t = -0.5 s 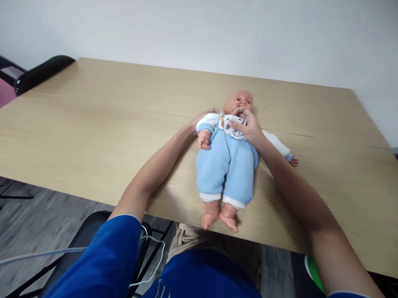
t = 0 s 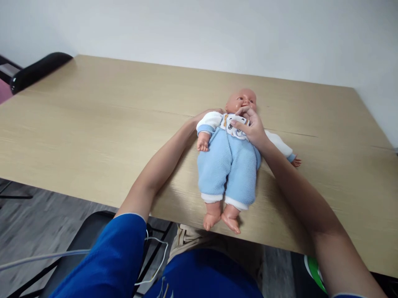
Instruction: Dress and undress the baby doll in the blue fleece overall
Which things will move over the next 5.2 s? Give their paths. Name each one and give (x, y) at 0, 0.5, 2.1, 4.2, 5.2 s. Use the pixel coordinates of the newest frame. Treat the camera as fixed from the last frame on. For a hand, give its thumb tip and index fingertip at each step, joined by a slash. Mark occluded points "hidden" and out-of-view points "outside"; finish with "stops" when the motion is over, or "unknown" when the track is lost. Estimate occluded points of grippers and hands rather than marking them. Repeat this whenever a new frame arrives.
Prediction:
right hand: (228, 121)/(236, 115) (227, 122)/(237, 116) (285, 132)/(291, 122) unknown

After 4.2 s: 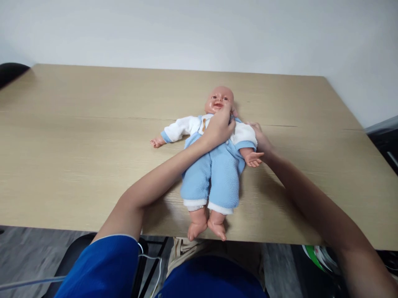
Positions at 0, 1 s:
left hand: (229, 120)/(236, 116) (248, 128)/(248, 128)

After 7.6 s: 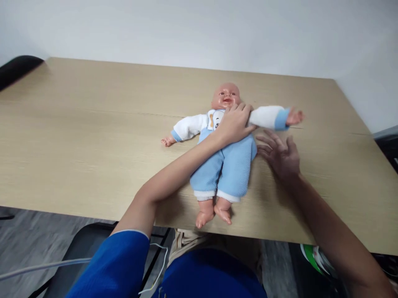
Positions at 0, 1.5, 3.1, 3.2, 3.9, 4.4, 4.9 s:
baby doll: (223, 147) (225, 147) outside (208, 295) (213, 292) (213, 297) (210, 286)
blue fleece overall: (223, 161) (223, 158) (241, 272) (240, 269) (247, 272) (239, 268) (247, 282)
left hand: (257, 124)/(252, 114) (198, 120)/(196, 136) unknown
right hand: (283, 134)/(261, 136) (261, 143)/(258, 130) outside outside outside outside (202, 245)/(201, 241)

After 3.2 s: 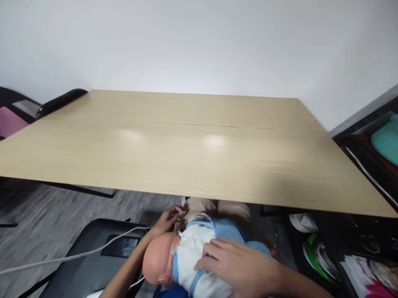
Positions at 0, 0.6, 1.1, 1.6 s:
blue fleece overall: (229, 233) (234, 231) (229, 238) (237, 249)
left hand: (186, 206)/(183, 211) (206, 284)/(216, 250) (191, 265)/(192, 253) (195, 223)/(191, 223)
right hand: outside/(196, 270) (213, 269)/(213, 272) (243, 281)/(242, 281) (199, 224)/(198, 221)

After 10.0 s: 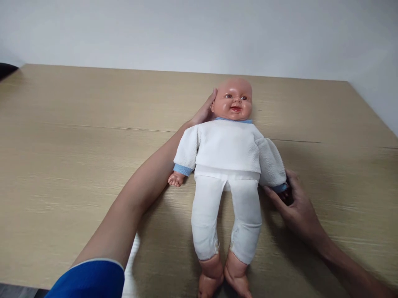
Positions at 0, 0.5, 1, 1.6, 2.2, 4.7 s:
left hand: (213, 89)/(229, 90) (214, 91)/(228, 92) (225, 100)/(228, 97) (226, 104)/(226, 95) (226, 101)/(226, 95) outside

